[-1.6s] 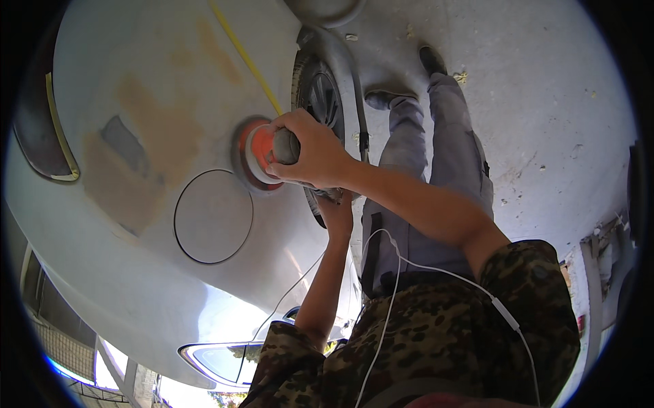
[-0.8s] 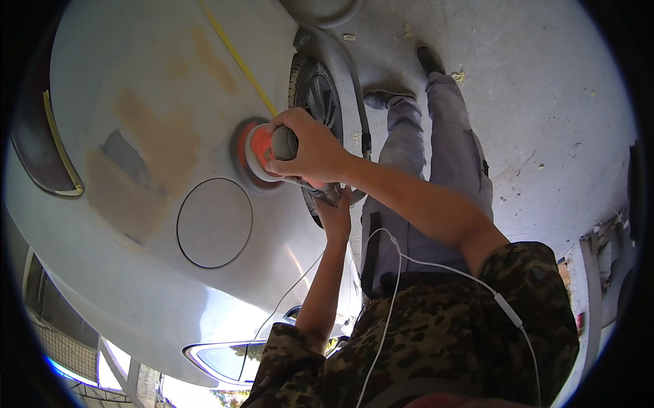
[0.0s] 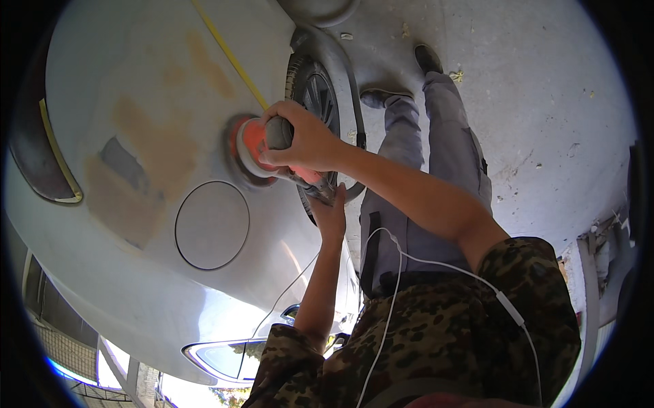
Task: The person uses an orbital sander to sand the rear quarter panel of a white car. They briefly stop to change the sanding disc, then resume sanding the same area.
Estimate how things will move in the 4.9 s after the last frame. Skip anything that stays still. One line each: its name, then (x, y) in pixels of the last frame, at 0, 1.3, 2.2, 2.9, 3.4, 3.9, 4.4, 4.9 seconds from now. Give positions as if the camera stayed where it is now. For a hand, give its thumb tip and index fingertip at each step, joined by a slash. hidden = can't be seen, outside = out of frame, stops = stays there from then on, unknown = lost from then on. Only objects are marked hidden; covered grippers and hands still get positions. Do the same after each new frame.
orange and gray orbital sander: (272, 149) (272, 134) (275, 134) (272, 135) (262, 121) (261, 121) (258, 116) (255, 113)
left hand: (339, 183)/(321, 178) (339, 182)/(319, 176) (342, 184)/(321, 178) (342, 184)/(317, 175) (334, 173)/(309, 167) (332, 169)/(306, 166) stops
right hand: (263, 158)/(264, 124) (262, 136)/(265, 107) (265, 132)/(266, 105) (264, 134)/(265, 106) (246, 117)/(252, 91) (243, 111)/(250, 88) (237, 102)/(247, 82) (232, 94)/(243, 74)

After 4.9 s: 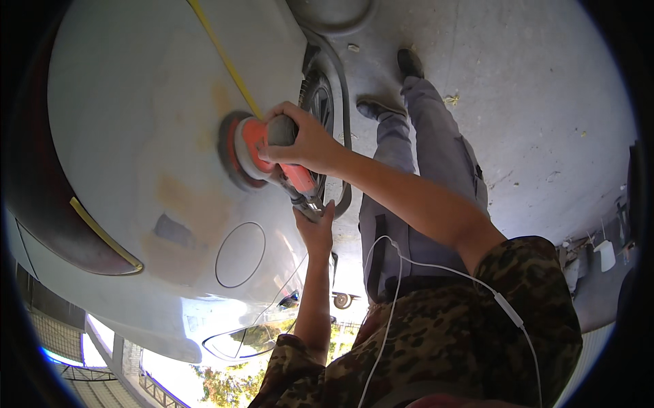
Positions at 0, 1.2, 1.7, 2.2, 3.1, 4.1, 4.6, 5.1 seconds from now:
orange and gray orbital sander: (272, 154) (273, 156) (280, 169) (276, 160) (272, 147) (253, 136) (238, 129) (233, 128)
left hand: (330, 200)/(309, 195) (331, 203)/(308, 198) (339, 211)/(314, 201) (337, 209)/(313, 199) (334, 206)/(311, 199) (315, 191)/(298, 188) (306, 185)/(290, 184) (305, 177)/(287, 174)
right hand: (260, 154)/(265, 123) (260, 155)/(265, 127) (268, 168)/(272, 139) (267, 160)/(271, 132) (264, 152)/(267, 124) (245, 149)/(253, 112) (232, 146)/(237, 100) (225, 144)/(236, 96)

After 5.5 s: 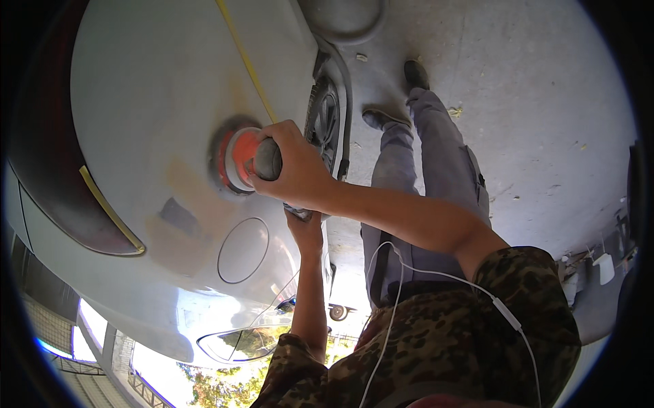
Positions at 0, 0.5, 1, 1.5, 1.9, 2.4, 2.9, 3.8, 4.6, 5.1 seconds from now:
orange and gray orbital sander: (257, 163) (266, 160) (261, 128) (268, 188) (256, 146) (249, 213) (240, 232) (252, 233) (216, 268) (188, 261)
left hand: (319, 198)/(293, 188) (324, 203)/(303, 194) (319, 184)/(302, 182) (321, 209)/(302, 199) (312, 190)/(292, 181) (322, 214)/(301, 200) (333, 220)/(302, 206) (330, 241)/(307, 222) (324, 270)/(288, 231) (300, 253)/(276, 217)
right hand: (251, 176)/(258, 131) (264, 174)/(272, 134) (256, 141)/(263, 103) (264, 208)/(264, 171) (241, 172)/(248, 133) (239, 248)/(231, 236) (232, 278)/(219, 278) (247, 282)/(232, 272) (219, 313)/(178, 314) (197, 317)/(146, 312)

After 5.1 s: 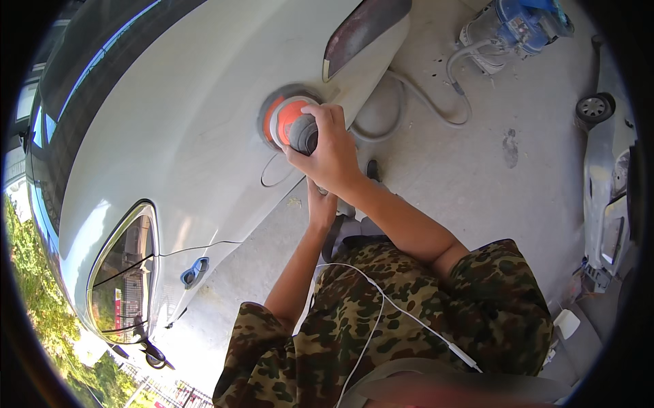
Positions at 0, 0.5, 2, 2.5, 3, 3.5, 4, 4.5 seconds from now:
orange and gray orbital sander: (298, 130) (297, 134) (297, 130) (298, 129) (300, 140) (304, 135) (312, 132) (307, 138)
left hand: (336, 180)/(324, 162) (340, 180)/(325, 164) (340, 180)/(317, 164) (338, 179)/(319, 165) (338, 185)/(316, 169) (337, 185)/(318, 176) stops
right hand: (291, 150)/(306, 112) (291, 155)/(303, 114) (291, 147)/(306, 105) (292, 147)/(309, 104) (293, 159)/(310, 113) (298, 150)/(321, 109) stops

